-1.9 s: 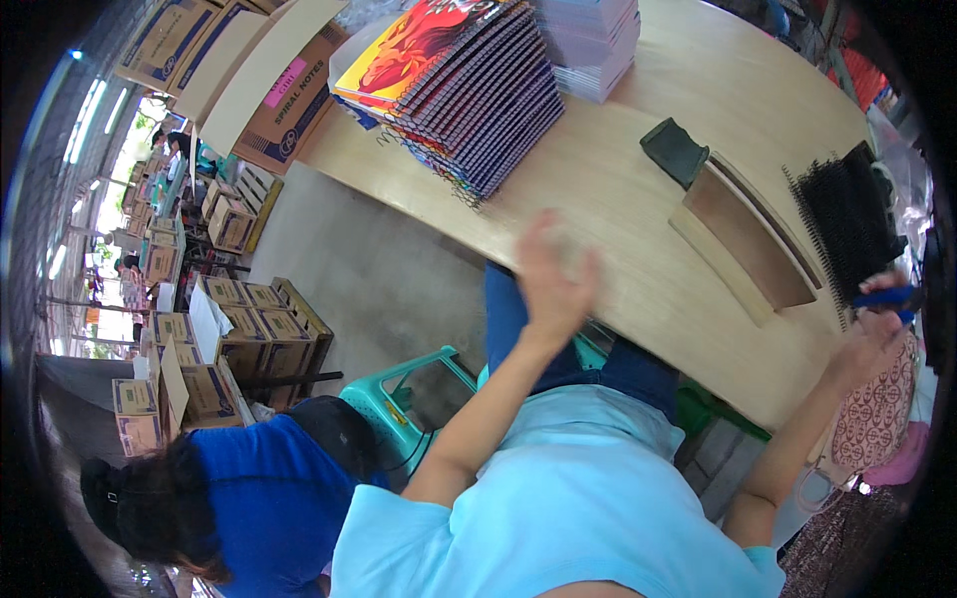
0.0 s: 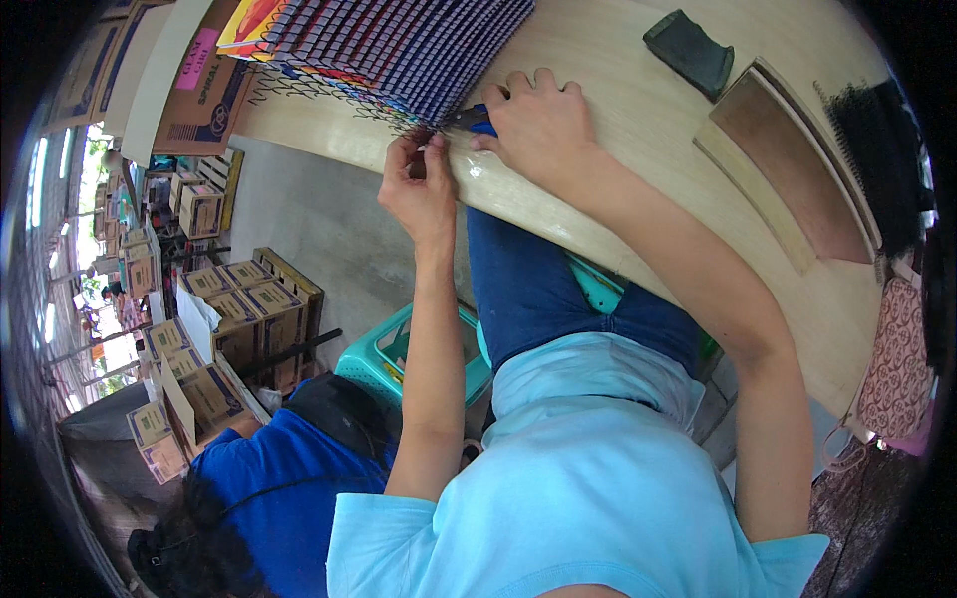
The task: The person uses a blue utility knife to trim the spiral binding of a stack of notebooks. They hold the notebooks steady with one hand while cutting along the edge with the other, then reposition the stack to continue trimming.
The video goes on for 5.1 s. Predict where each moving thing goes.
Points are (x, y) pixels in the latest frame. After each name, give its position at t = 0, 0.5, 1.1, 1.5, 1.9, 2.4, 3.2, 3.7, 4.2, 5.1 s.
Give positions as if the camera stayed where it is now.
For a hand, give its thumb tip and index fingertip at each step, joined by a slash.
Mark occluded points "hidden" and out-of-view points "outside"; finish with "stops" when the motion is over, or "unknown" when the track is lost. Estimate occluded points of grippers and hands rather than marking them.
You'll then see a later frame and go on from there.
blue-handled wire cutters: (477, 121) (467, 123) (472, 128) (477, 122) (471, 125) (468, 124) (472, 117) (472, 115) (467, 117) (459, 103)
bunch of black spiral wire offcuts: hidden hidden (421, 142) (422, 138) (419, 136) (419, 136) (412, 139) (407, 140) (406, 137) (393, 128)
left hand: (437, 135)/(424, 135) (438, 136)/(425, 137) (433, 140)/(423, 137) (433, 139)/(421, 135) (431, 138)/(422, 132) (430, 138)/(421, 131) (419, 135)/(413, 128) (410, 135)/(400, 127) (410, 132)/(402, 125) (403, 115)/(401, 112)
right hand: (481, 143)/(502, 99) (477, 144)/(495, 108) (478, 152)/(502, 118) (478, 145)/(503, 107) (476, 145)/(499, 108) (474, 144)/(496, 108) (472, 139)/(495, 99) (473, 140)/(498, 105) (468, 137)/(493, 101) (465, 124)/(489, 91)

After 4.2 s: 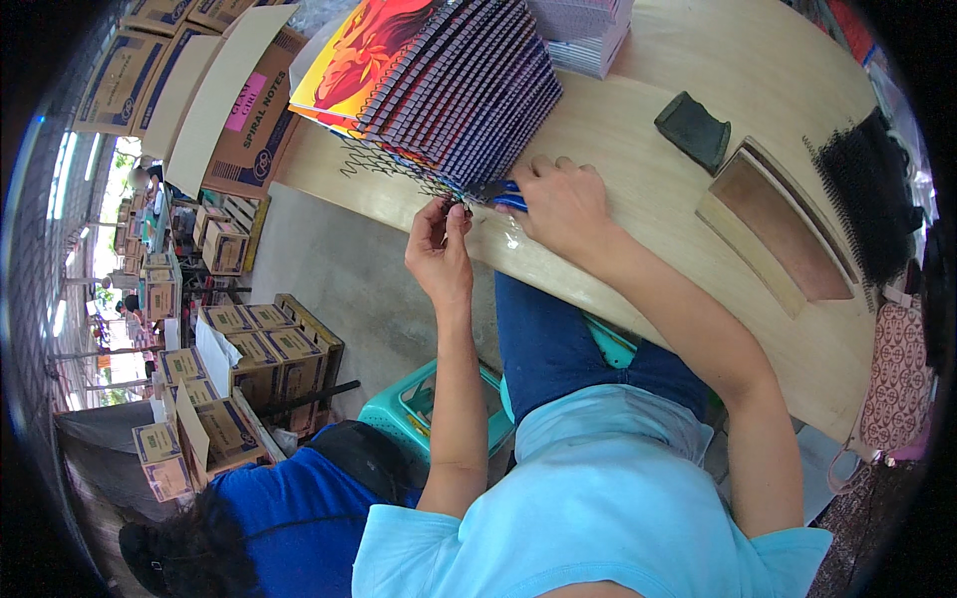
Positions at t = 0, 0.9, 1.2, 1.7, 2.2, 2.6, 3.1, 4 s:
blue-handled wire cutters: (505, 194) (500, 183) (506, 179) (499, 178) (491, 174) (496, 168) (488, 164) (492, 156)
bunch of black spiral wire offcuts: (452, 209) (443, 201) (440, 200) (434, 199) (430, 193) (433, 197) (420, 214) (411, 194)
left hand: (456, 205)/(448, 198) (453, 191)/(449, 187) (450, 193)/(442, 188) (441, 195)/(432, 185) (437, 188)/(429, 180) (419, 193)/(422, 184) (423, 185)/(419, 180) (425, 165)/(416, 178)
right hand: (506, 213)/(527, 180) (504, 201)/(525, 172) (506, 194)/(526, 164) (497, 198)/(521, 165) (488, 195)/(516, 160) (496, 189)/(520, 159) (487, 182)/(512, 149) (490, 178)/(515, 144)

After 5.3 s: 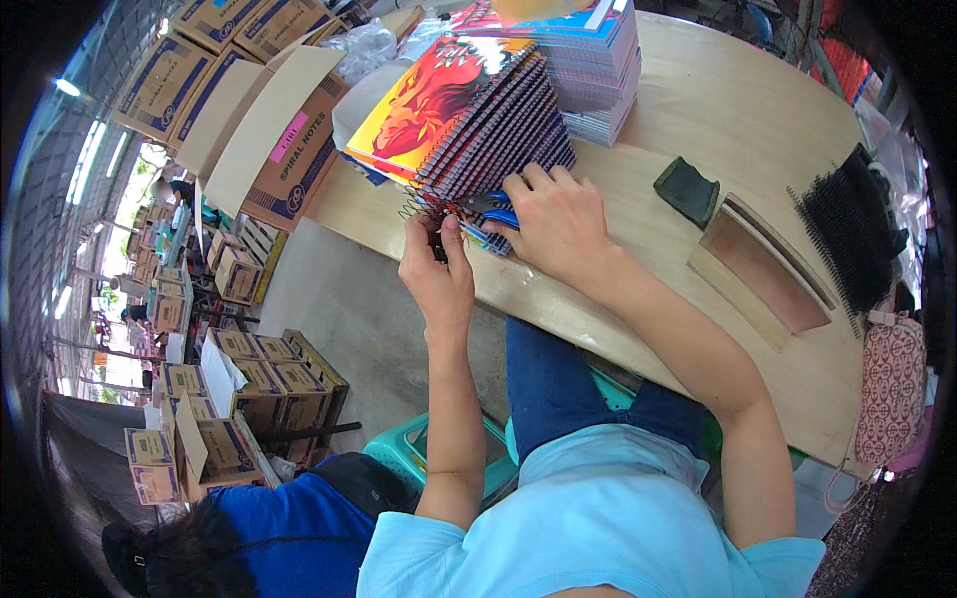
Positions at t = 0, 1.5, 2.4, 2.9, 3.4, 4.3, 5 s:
blue-handled wire cutters: (498, 208) (491, 198) (482, 196) (479, 177) (479, 179) (566, 239) (480, 198)
bunch of black spiral wire offcuts: (435, 235) (418, 229) (411, 225) (402, 215) (401, 216) hidden hidden
left hand: (450, 215)/(443, 221) (432, 208)/(428, 209) (419, 204)/(417, 209) (419, 196)/(404, 189) (414, 190)/(406, 187) (336, 187)/(335, 176) (434, 142)/(446, 112)
right hand: (496, 225)/(519, 193) (496, 218)/(518, 188) (486, 214)/(512, 187) (474, 204)/(510, 168) (470, 202)/(510, 174) (556, 270)/(556, 213) (477, 226)/(496, 173)

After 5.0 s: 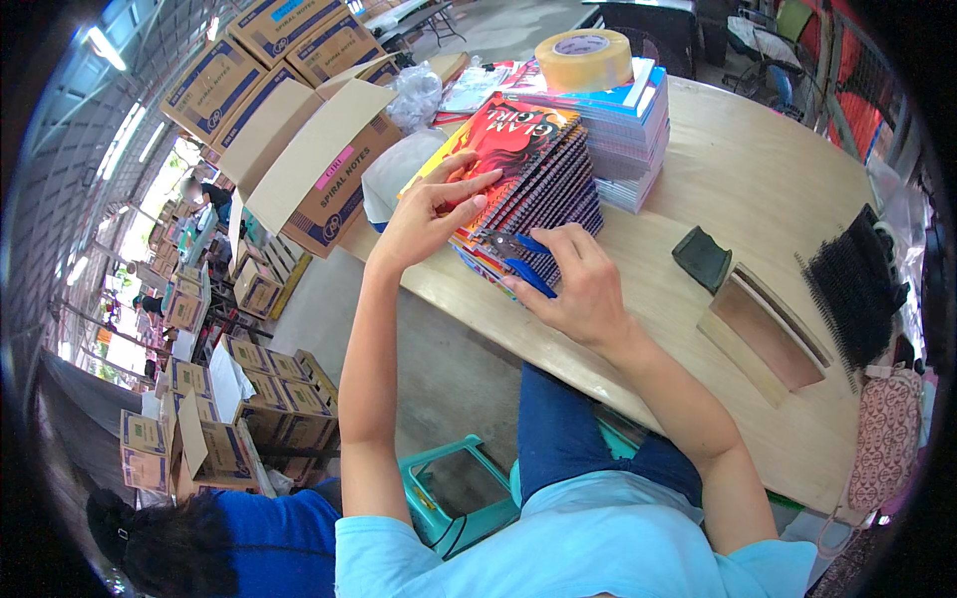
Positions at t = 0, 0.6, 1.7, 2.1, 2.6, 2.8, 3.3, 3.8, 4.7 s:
blue-handled wire cutters: (520, 257) (517, 276) (526, 278) (535, 282) (534, 284) (528, 281) (532, 284) (542, 286) (546, 290)
right hand: (515, 282)/(536, 237) (514, 294)/(535, 261) (519, 289)/(543, 269) (522, 294)/(539, 278) (521, 292)/(536, 281) (524, 292)/(543, 269) (525, 294)/(548, 274) (532, 298)/(550, 276) (536, 301)/(552, 280)

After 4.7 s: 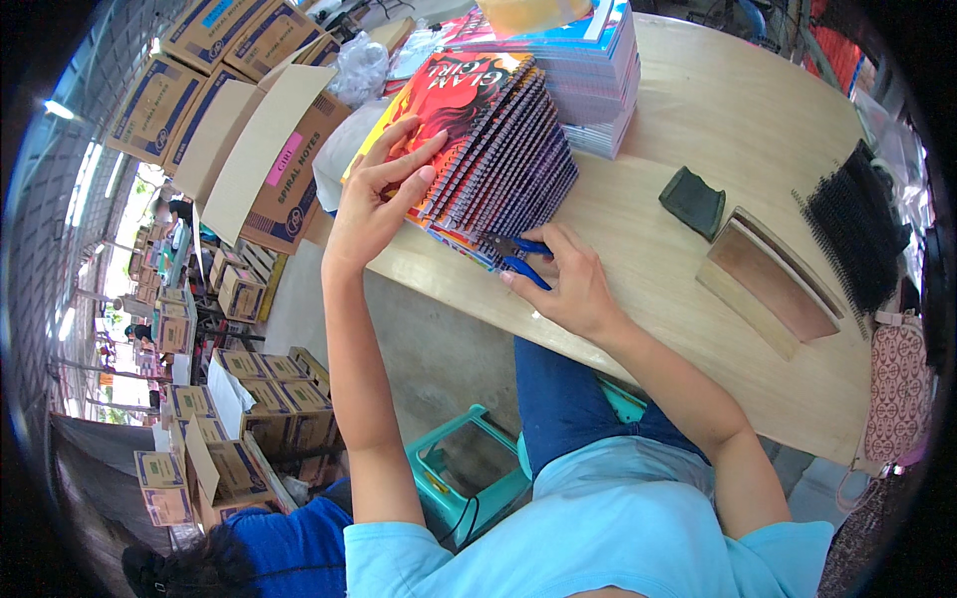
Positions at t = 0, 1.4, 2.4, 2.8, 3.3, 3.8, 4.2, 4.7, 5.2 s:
blue-handled wire cutters: (522, 257) (531, 282) (531, 270) (538, 268) (543, 264) (548, 281) (539, 275) (551, 262) (550, 294)
right hand: (513, 272)/(527, 245) (511, 276)/(525, 274) (522, 284)/(539, 256) (524, 282)/(542, 264) (529, 276)/(544, 274) (529, 278)/(542, 283) (530, 291)/(546, 265) (545, 287)/(563, 277) (528, 280)/(544, 294)

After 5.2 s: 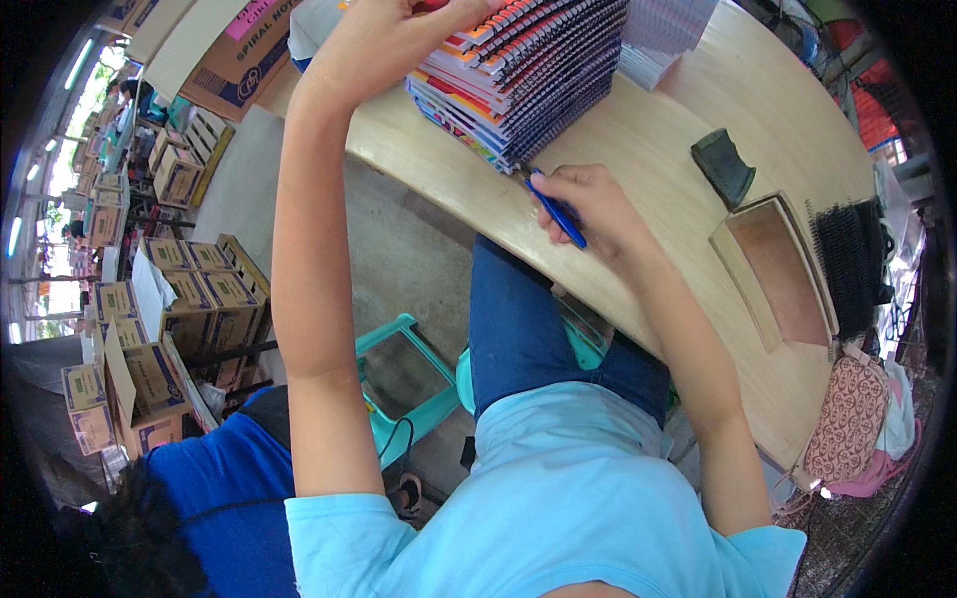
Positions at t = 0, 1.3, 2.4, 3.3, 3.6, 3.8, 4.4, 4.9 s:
blue-handled wire cutters: (553, 208) (561, 182) (554, 182) (559, 186) (550, 183) (582, 179) (642, 220) (642, 220)
stack of spiral notebooks with red and yellow cover: (514, 70) (514, 70) (514, 70) (514, 70) (514, 70) (514, 70) (495, 32) (532, 56)
left hand: outside outside outside outside outside outside (349, 93)/(413, 84) (446, 210)/(461, 164)
right hand: (534, 185)/(544, 206) (548, 195)/(565, 187) (549, 196)/(567, 201) (547, 200)/(573, 176) (540, 194)/(564, 178) (534, 172)/(563, 172) (550, 101)/(562, 106) (666, 70)/(637, 71)

